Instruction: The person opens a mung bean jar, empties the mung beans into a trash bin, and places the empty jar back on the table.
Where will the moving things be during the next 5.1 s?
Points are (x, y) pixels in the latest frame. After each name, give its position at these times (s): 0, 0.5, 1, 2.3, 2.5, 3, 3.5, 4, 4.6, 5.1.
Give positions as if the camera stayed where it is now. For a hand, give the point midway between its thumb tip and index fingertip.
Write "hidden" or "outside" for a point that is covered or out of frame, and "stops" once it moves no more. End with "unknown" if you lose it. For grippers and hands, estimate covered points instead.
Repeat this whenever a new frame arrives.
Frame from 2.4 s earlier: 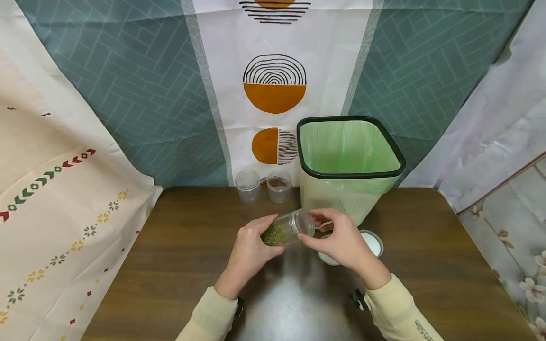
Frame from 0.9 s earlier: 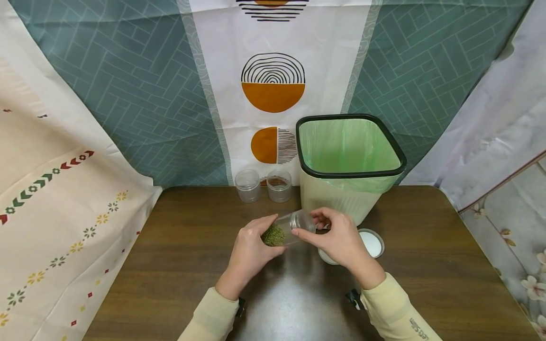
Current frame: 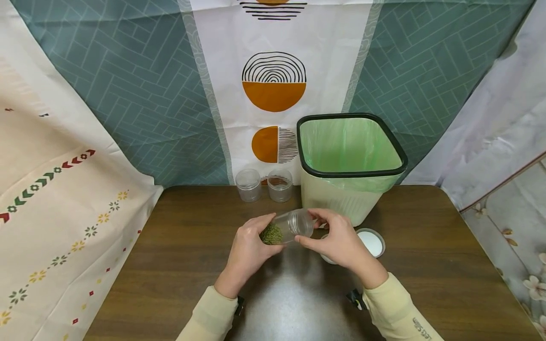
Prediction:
clear plastic mung bean jar: (281, 228) (280, 228) (280, 230) (266, 220) (268, 221) (268, 222) (267, 222) (264, 218) (260, 202) (243, 174)
small clear jar lid: (301, 224) (301, 222) (300, 225) (301, 237) (296, 240) (296, 245) stops
left hand: (278, 231) (277, 231) (277, 232) (259, 224) (261, 225) (261, 225) (261, 226) (259, 222) (258, 207) (242, 180)
right hand: (298, 227) (298, 220) (299, 227) (296, 236) (291, 240) (296, 245) (298, 250) (298, 238) (313, 209) (372, 140)

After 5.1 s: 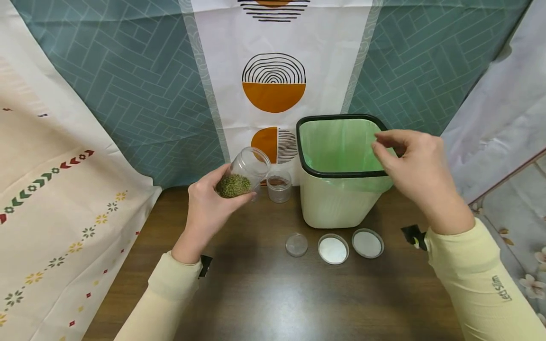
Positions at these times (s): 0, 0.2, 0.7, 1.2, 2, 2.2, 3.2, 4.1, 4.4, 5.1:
clear plastic mung bean jar: (244, 174) (242, 164) (245, 161) (245, 155) (261, 124) (266, 121) (290, 108) (296, 111) stops
left hand: (242, 180) (240, 171) (243, 168) (243, 163) (254, 129) (260, 124) (281, 107) stops
right hand: (372, 140) (395, 123) (397, 137) (391, 144) (396, 147) stops

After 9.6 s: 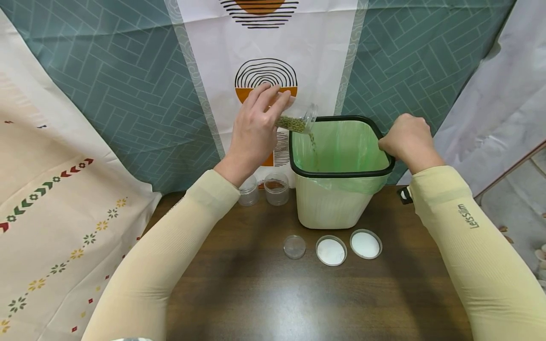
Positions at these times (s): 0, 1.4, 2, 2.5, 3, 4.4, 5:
left hand: (277, 99) (280, 98) (280, 97) (280, 97) (279, 95) (281, 94) (290, 94)

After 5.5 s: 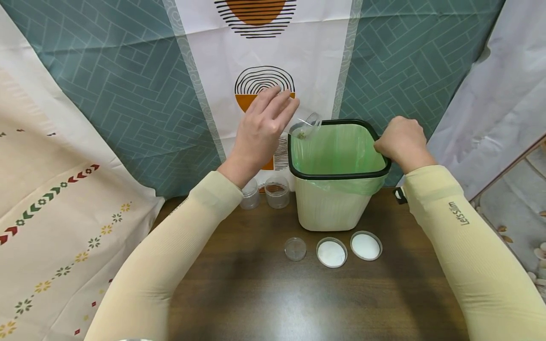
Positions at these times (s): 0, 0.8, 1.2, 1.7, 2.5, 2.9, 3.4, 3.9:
clear plastic mung bean jar: (294, 117) (292, 118) (292, 120) (273, 117) (226, 150) (214, 172) (216, 191) (222, 196)
left hand: (287, 101) (285, 102) (283, 107) (271, 124) (224, 154) (213, 176) (213, 193) (218, 199)

